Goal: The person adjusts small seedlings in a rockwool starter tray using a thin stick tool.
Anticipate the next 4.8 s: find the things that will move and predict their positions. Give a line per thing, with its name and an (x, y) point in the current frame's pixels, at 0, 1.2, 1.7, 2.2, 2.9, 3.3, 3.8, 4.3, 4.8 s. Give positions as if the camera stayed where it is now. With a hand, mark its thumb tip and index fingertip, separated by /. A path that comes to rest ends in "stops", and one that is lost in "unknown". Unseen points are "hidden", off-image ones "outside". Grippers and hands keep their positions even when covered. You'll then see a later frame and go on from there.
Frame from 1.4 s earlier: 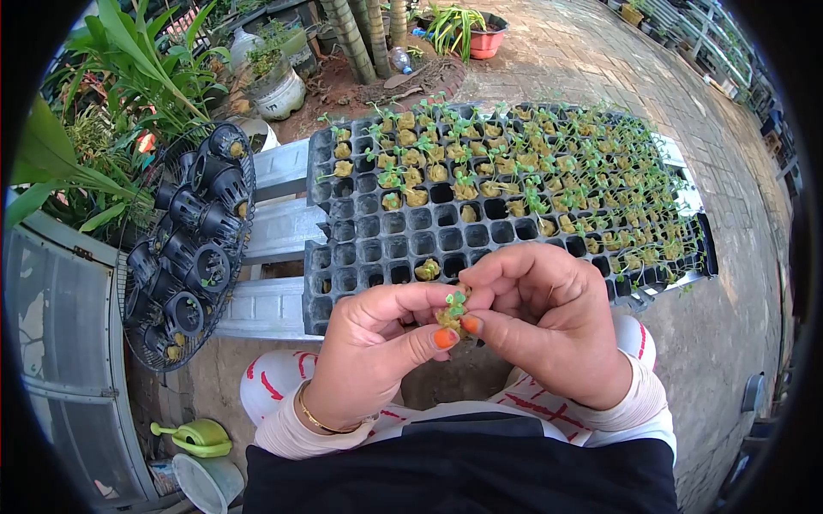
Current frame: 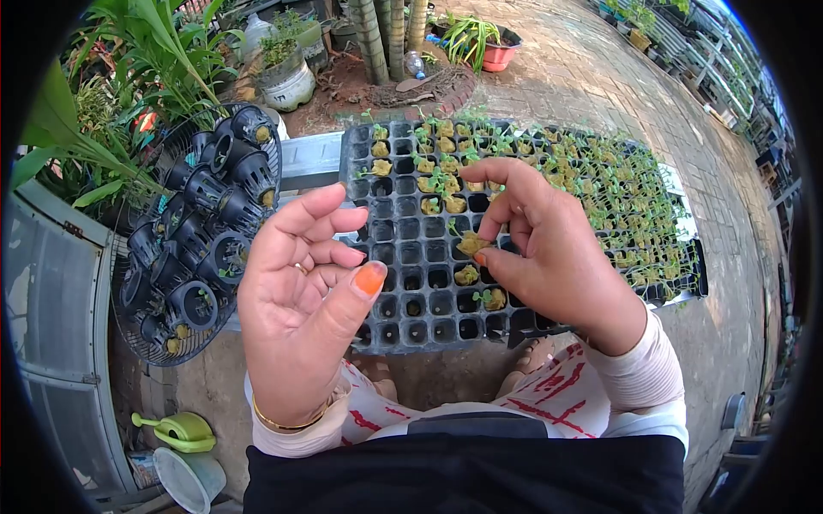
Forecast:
thin wooden stick: hidden hidden hidden (674, 248) (632, 230) (623, 232) (617, 235) stops
rockwool cube with a small sprout: (472, 243) (438, 273) stops
left hand: (380, 274)/(329, 190) (350, 279)/(301, 189) (411, 299)/(372, 215) (531, 312)/(517, 254) (549, 314)/(533, 268) (506, 314)/(495, 266) (471, 307)/(462, 262) (465, 302)/(456, 257) (456, 295)/(445, 254)
right hand: (493, 255)/(471, 178) (452, 283)/(430, 216) (720, 195)/(659, 200) (720, 234)/(679, 236) (651, 235)/(644, 238) (645, 232)/(640, 238) (639, 226)/(632, 237) (636, 221)/(628, 234) (634, 222)/(627, 233)

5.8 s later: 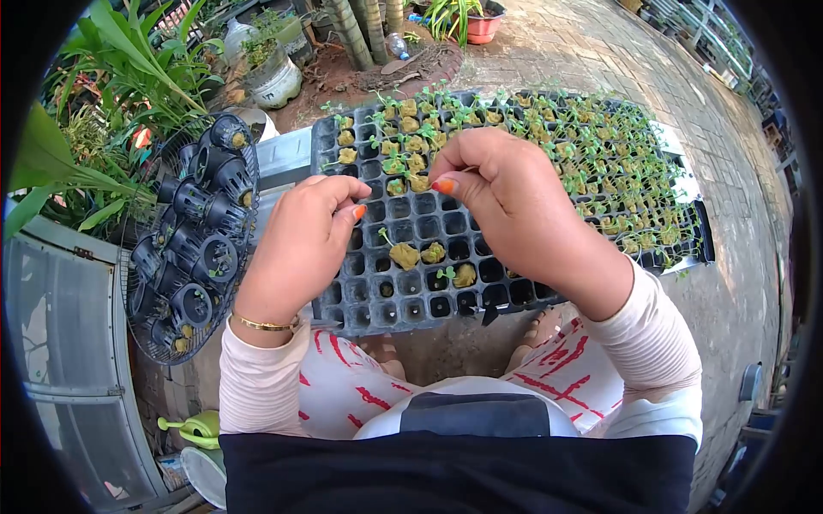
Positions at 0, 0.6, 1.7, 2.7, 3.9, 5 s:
thin wooden stick: hidden hidden hidden hidden (559, 208) (601, 199)
rockwool cube with a small sprout: (396, 186) (396, 186) (395, 187) (384, 195) (369, 233) (379, 258)
left hand: (353, 211)/(359, 191) (375, 201)/(376, 183) (383, 199)/(383, 185) (373, 212)/(372, 192) (359, 246)/(354, 211) (367, 270)/(374, 249)
right hand: (448, 176)/(448, 173) (414, 178)/(413, 174) (411, 162)/(425, 171) (422, 164)/(437, 180) (576, 240)/(579, 224) (617, 217)/(621, 194)

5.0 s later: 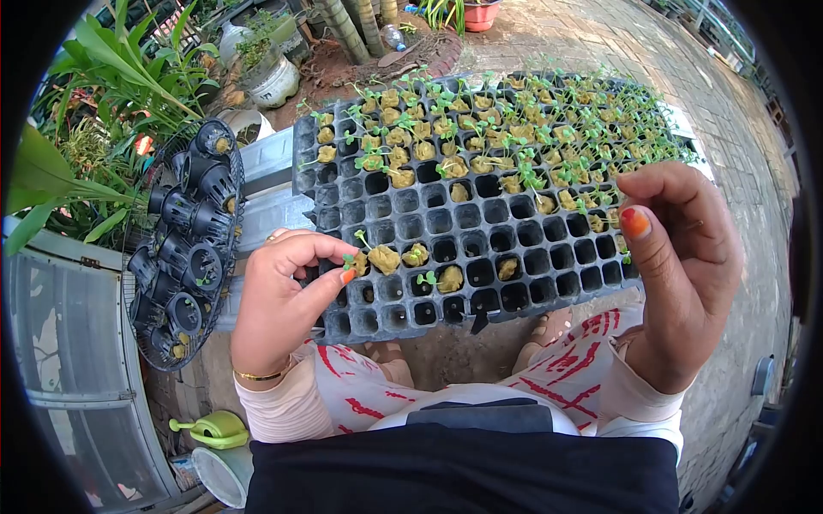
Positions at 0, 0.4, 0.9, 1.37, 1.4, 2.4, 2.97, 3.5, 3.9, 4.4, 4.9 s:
thin wooden stick: (602, 191) (635, 179) (673, 165) (626, 174) (620, 175) (552, 189) (554, 189) (570, 182) (579, 184) (659, 170) hidden
rockwool cube with long-stemmed sprouts: (544, 204) (544, 204) (544, 204) (544, 204) (544, 204) hidden hidden (553, 205) (551, 203) (543, 197) (519, 176)
left hand: (344, 277)/(350, 254) (346, 278)/(349, 258) (320, 300)/(304, 264) (491, 330)/(484, 272) (497, 324)/(491, 268) (530, 237)/(530, 210) (539, 226)/(537, 208) (535, 197)/(534, 196) (538, 195)/(531, 188) (532, 194)/(525, 198) (510, 179)/(504, 180)
right hand: (621, 214)/(627, 184) (678, 190)/(656, 165) (727, 178)/(687, 158) (654, 161)/(649, 165) (646, 163)/(642, 166) (579, 172)/(575, 174) (571, 174)/(570, 177) (590, 170)/(587, 171) (601, 165)/(596, 168) (679, 145)/(653, 144) (608, 189)/(602, 169)

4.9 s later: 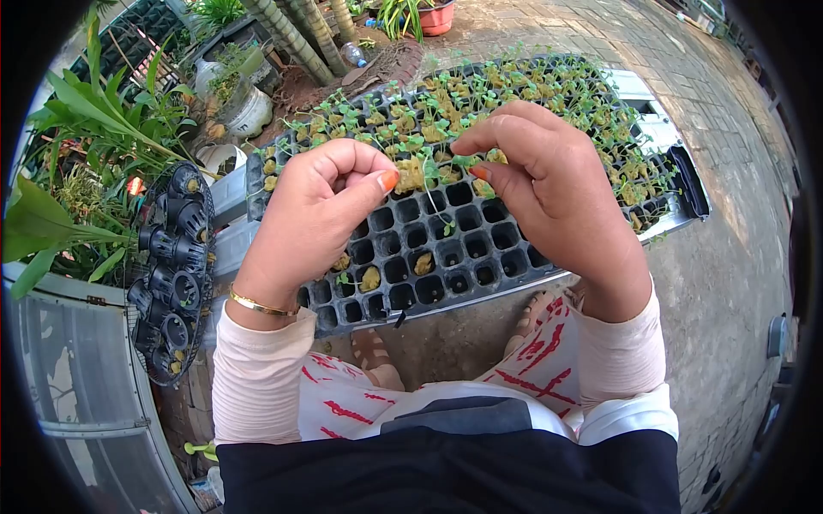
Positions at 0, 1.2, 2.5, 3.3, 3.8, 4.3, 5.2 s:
rockwool cube with long-stemmed sprouts: (409, 175) (426, 139) (478, 130) (476, 142) (474, 150) (479, 136) (474, 150)
left hand: (391, 180)/(391, 182) (407, 132)/(407, 140) (429, 180)/(423, 143) (421, 169)/(419, 153) (415, 170)/(418, 156) (421, 172)/(420, 155) (422, 163)/(416, 148)
right hand: (491, 167)/(474, 149) (474, 179)/(459, 166) (483, 147)/(496, 129) unknown

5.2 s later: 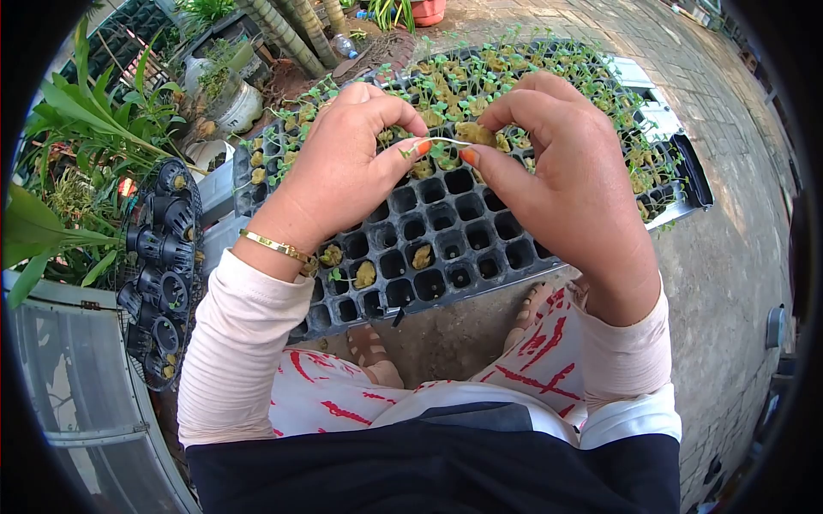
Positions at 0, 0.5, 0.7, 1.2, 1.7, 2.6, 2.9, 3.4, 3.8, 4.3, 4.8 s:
rockwool cube with long-stemmed sprouts: (475, 134) (491, 120) (503, 115) (407, 162) (357, 224) (349, 230) (326, 247) (317, 277) (325, 288) (358, 275) (362, 271)
left hand: (418, 148)/(412, 132) (408, 185)/(407, 134) (415, 187)/(409, 137) (453, 278)/(430, 189) (340, 254)/(341, 202) (331, 246)/(334, 208) (310, 264)/(312, 225) (298, 294)/(297, 255) (308, 303)/(306, 266) (343, 298)/(336, 257) (347, 299)/(342, 259)
right hand: (485, 151)/(503, 129) (490, 138)/(506, 121) (501, 130)/(511, 116) (416, 179)/(418, 157) (356, 238)/(376, 228) (381, 240)/(379, 224) (384, 241)/(378, 230) (383, 276)/(371, 266) (414, 328)/(390, 318) (400, 293)/(384, 282) (406, 284)/(388, 276)

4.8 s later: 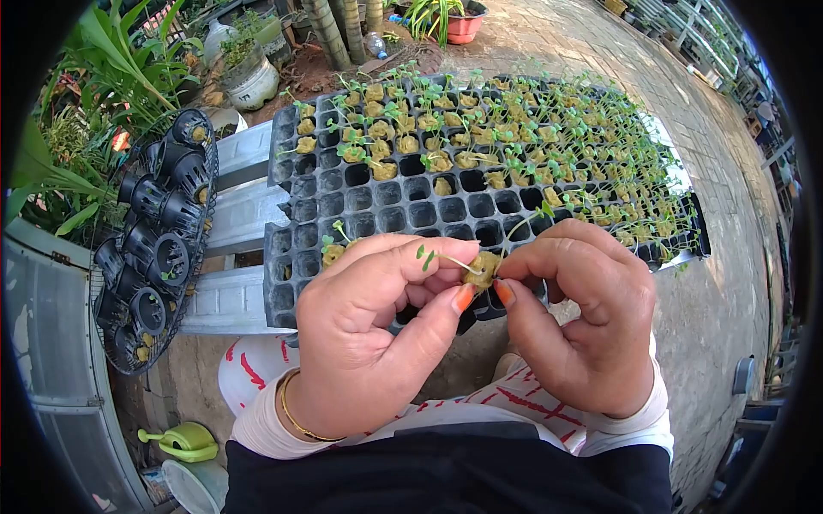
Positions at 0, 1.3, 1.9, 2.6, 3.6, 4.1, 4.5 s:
thin wooden stick: hidden hidden (606, 246) (542, 265) (554, 265) stops
rockwool cube with long-stemmed sprouts: (482, 269) (463, 246) (460, 246) (458, 252) (467, 261) (469, 263) hidden
left hand: (456, 297)/(463, 251) (439, 270)/(437, 217) (429, 266)/(438, 216) (430, 274)/(445, 215) (440, 282)/(452, 226) (439, 281)/(454, 228) unknown
right hand: (523, 287)/(517, 276) (533, 312)/(533, 305) (752, 305)/(627, 256) (634, 336)/(535, 283) (625, 346)/(538, 282) (625, 337)/(540, 277) (617, 345)/(540, 278)

